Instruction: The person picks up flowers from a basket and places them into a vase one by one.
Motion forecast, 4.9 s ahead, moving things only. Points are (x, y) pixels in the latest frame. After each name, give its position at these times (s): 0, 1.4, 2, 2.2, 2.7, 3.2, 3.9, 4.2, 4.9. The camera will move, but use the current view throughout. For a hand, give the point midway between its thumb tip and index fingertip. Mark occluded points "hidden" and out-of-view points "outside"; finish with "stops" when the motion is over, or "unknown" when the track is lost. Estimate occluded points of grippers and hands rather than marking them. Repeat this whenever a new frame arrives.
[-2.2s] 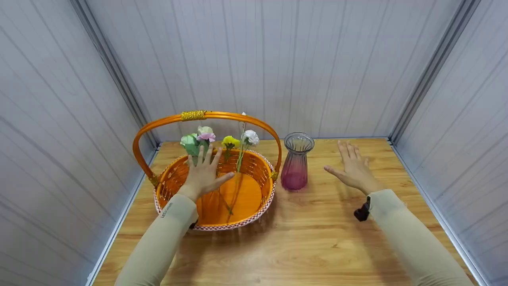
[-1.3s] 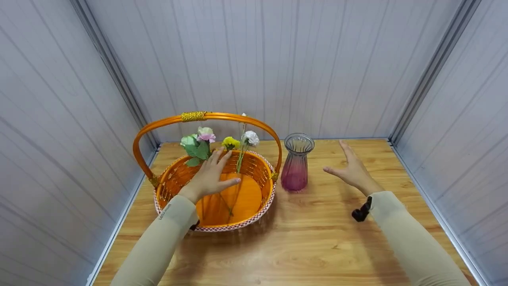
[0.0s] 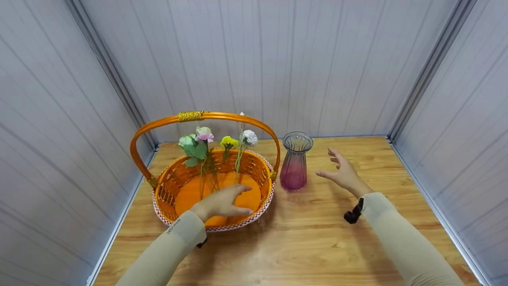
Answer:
purple glass vase: (294, 164) (294, 164) (294, 164) (294, 164) (294, 164) (294, 164) (295, 169) (295, 173) (298, 184)
left hand: (251, 198) (251, 218) stops
right hand: (320, 158) (307, 163) (303, 162) (303, 161) (297, 158) (293, 159) (293, 164) (294, 168) (295, 178)

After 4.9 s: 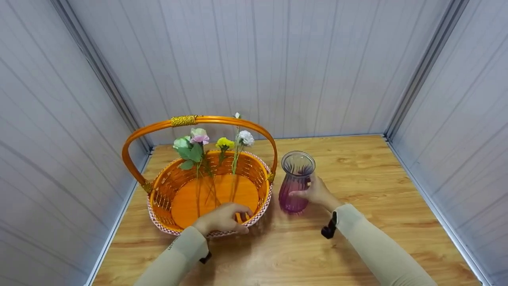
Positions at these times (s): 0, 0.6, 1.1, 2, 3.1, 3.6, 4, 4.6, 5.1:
purple glass vase: (295, 185) (295, 193) (295, 198) stops
left hand: (248, 223) (249, 223) (249, 224) (247, 215) (238, 177) (234, 166) (232, 164) (230, 167) (231, 171)
right hand: (292, 180) (291, 188) (290, 193) stops

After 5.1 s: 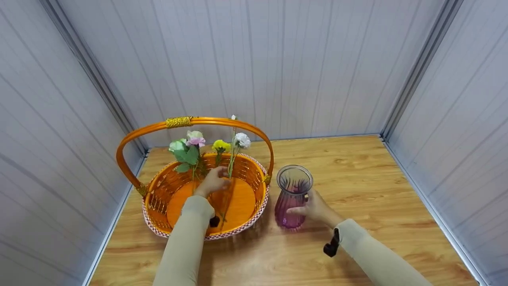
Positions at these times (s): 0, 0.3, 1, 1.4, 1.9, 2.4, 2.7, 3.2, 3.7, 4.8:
white flower with bud: (232, 163) (232, 163) (232, 163) (231, 158) (225, 147) (225, 149) (224, 154) (227, 162) (236, 173) (225, 193)
left hand: (228, 174) (228, 174) (231, 177) (231, 172) (226, 160) (225, 159) (225, 164) (227, 173) (232, 188) (213, 212)

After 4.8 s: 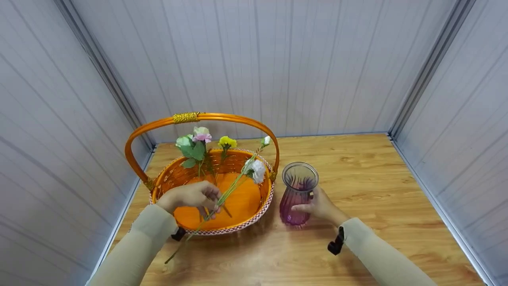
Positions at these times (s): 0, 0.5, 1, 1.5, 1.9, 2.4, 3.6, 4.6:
white flower with bud: (231, 188) (230, 197) (235, 195) (253, 172) (262, 156) (268, 138) (252, 109) (280, 120)
left hand: (218, 207) (212, 219) (219, 215) (242, 193) (258, 173) (270, 153) (269, 125) (289, 142)

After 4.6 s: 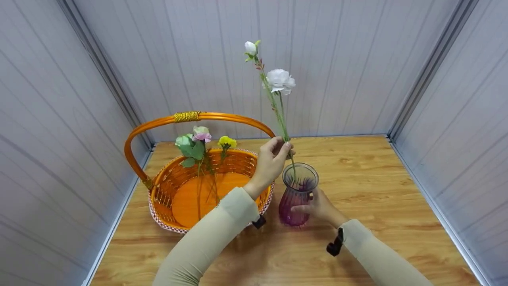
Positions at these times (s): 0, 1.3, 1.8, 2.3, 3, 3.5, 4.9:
white flower with bud: (280, 121) (303, 145) (293, 155) stops
left hand: (289, 142) (299, 164) (283, 167) (261, 167) (234, 167) (222, 163) (216, 158)

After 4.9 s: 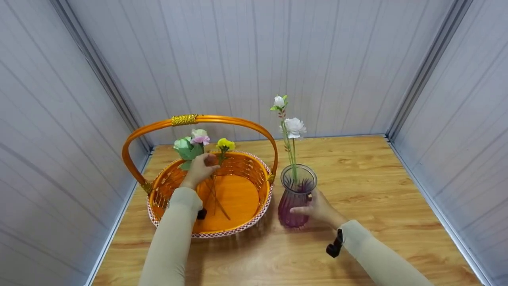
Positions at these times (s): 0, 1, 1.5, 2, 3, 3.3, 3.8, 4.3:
yellow carnation: (222, 157) (222, 157) (220, 153) (217, 147) (226, 149) (227, 151) (223, 155) (220, 154)
left hand: (215, 160) (215, 172) (216, 169) (218, 162) (234, 163) (239, 164) (241, 166) (244, 164)

